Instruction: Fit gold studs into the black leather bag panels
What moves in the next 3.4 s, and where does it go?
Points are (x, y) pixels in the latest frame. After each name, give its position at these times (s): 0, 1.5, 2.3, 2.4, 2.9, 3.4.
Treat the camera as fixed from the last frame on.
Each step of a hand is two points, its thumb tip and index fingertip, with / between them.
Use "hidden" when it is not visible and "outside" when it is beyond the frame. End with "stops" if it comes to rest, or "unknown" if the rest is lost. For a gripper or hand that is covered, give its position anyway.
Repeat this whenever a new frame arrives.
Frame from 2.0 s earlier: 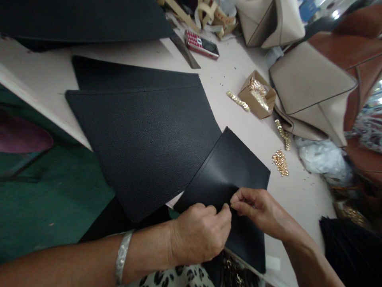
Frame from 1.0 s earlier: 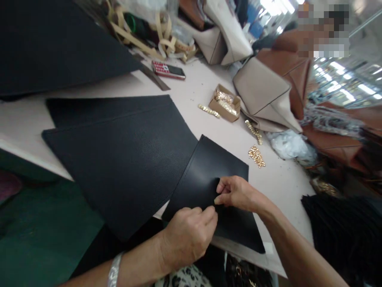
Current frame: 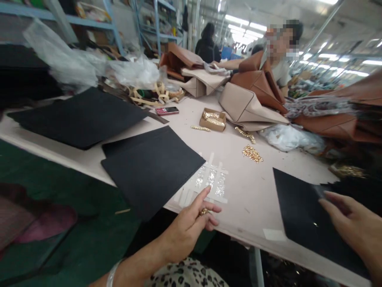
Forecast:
handful of gold studs: (205, 211) (155, 230) (99, 217) hidden hidden hidden
left hand: (208, 214)/(210, 187) (158, 226)/(164, 180) (113, 200)/(119, 198) (120, 202)/(126, 199) (132, 177)/(137, 183) (137, 183)/(140, 188)

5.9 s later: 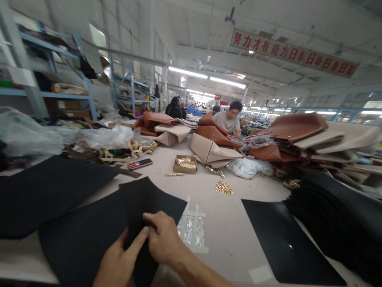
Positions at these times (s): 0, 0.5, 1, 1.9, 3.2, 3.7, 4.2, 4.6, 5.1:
black leather panel: (149, 215) (182, 222) (184, 236) (190, 233) (188, 235) (187, 230) (285, 237) (281, 229) (281, 229)
gold stud: hidden hidden hidden (196, 246) (197, 250) (189, 242) (287, 241) stops
handful of gold studs: hidden hidden hidden hidden hidden hidden (175, 267) (141, 284) outside
left hand: (143, 229)/(147, 221) (178, 248)/(188, 224) (181, 275)/(189, 242) (195, 283)/(190, 247) (188, 281)/(191, 252) unknown
right hand: (148, 229)/(140, 215) (184, 256)/(182, 250) (234, 206)/(230, 207) (199, 224)/(199, 228) (188, 242)/(195, 233) (210, 216)/(208, 209) (286, 219)/(286, 214) outside (143, 240)/(139, 244)

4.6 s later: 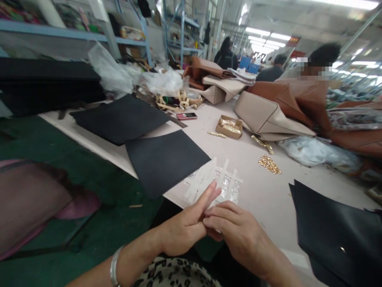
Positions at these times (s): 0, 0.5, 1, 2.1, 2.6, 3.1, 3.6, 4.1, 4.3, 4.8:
black leather panel: (166, 159) (166, 159) (169, 176) (172, 186) (183, 151) (255, 181) (230, 192) (228, 192) (229, 196) (230, 193)
gold stud: hidden (184, 176) (173, 179) (168, 185) (200, 159) hidden hidden hidden hidden hidden
handful of gold studs: (186, 206) (153, 203) hidden hidden hidden hidden hidden hidden hidden hidden
left hand: (212, 229)/(214, 182) (163, 204)/(172, 183) (139, 189)/(145, 190) (157, 196)/(165, 192) unknown
right hand: (217, 225)/(203, 225) (188, 176)/(185, 178) (177, 176)/(174, 182) (165, 182)/(172, 182) (199, 155)/(204, 158) unknown

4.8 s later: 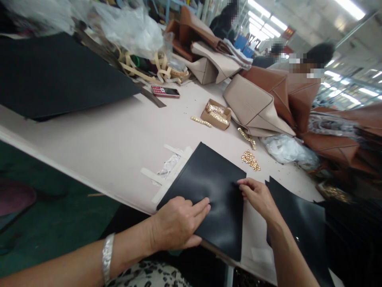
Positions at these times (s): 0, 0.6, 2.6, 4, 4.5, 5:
black leather panel: (209, 195) (210, 192) (305, 244) hidden hidden hidden
black leather panel: (63, 76) (63, 76) (63, 76) (63, 76) (44, 77) (146, 168)
gold stud: hidden (211, 202) (310, 259) hidden hidden hidden
left hand: (199, 240)/(209, 209) (201, 240)/(208, 210) (195, 205)/(220, 187) (165, 179)/(184, 173) (93, 110)/(86, 103) (159, 204)/(161, 202)
right hand: (241, 185)/(237, 184) (208, 204)/(210, 206) (332, 233)/(330, 224) unknown

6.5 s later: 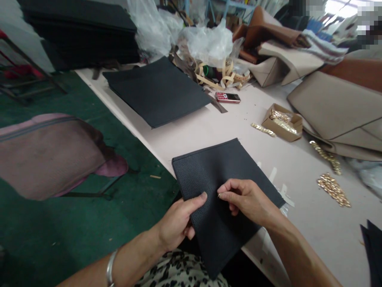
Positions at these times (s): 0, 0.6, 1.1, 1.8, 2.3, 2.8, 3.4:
black leather panel: (224, 199) (334, 239) (274, 209) (273, 206) (273, 203) (267, 199) (269, 199)
gold stud: (218, 195) hidden hidden hidden (264, 212) (262, 215) (260, 211)
left hand: (209, 194)/(208, 213) (237, 223)/(288, 198) (237, 227)/(265, 216) (243, 232)/(265, 218) (257, 250)/(265, 222) (258, 253)/(264, 224) (254, 243)/(264, 222)

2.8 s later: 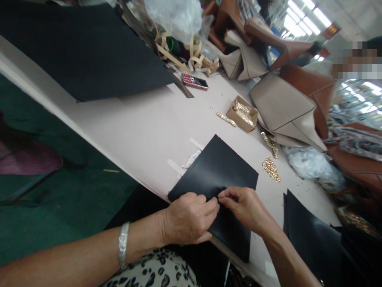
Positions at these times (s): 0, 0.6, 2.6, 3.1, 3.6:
black leather panel: (90, 52) (90, 52) (90, 52) (75, 41) (163, 147)
left hand: (211, 235)/(218, 207) (208, 226)/(218, 206) (205, 216)/(215, 183) (73, 87)/(100, 109) (155, 186)/(159, 209)

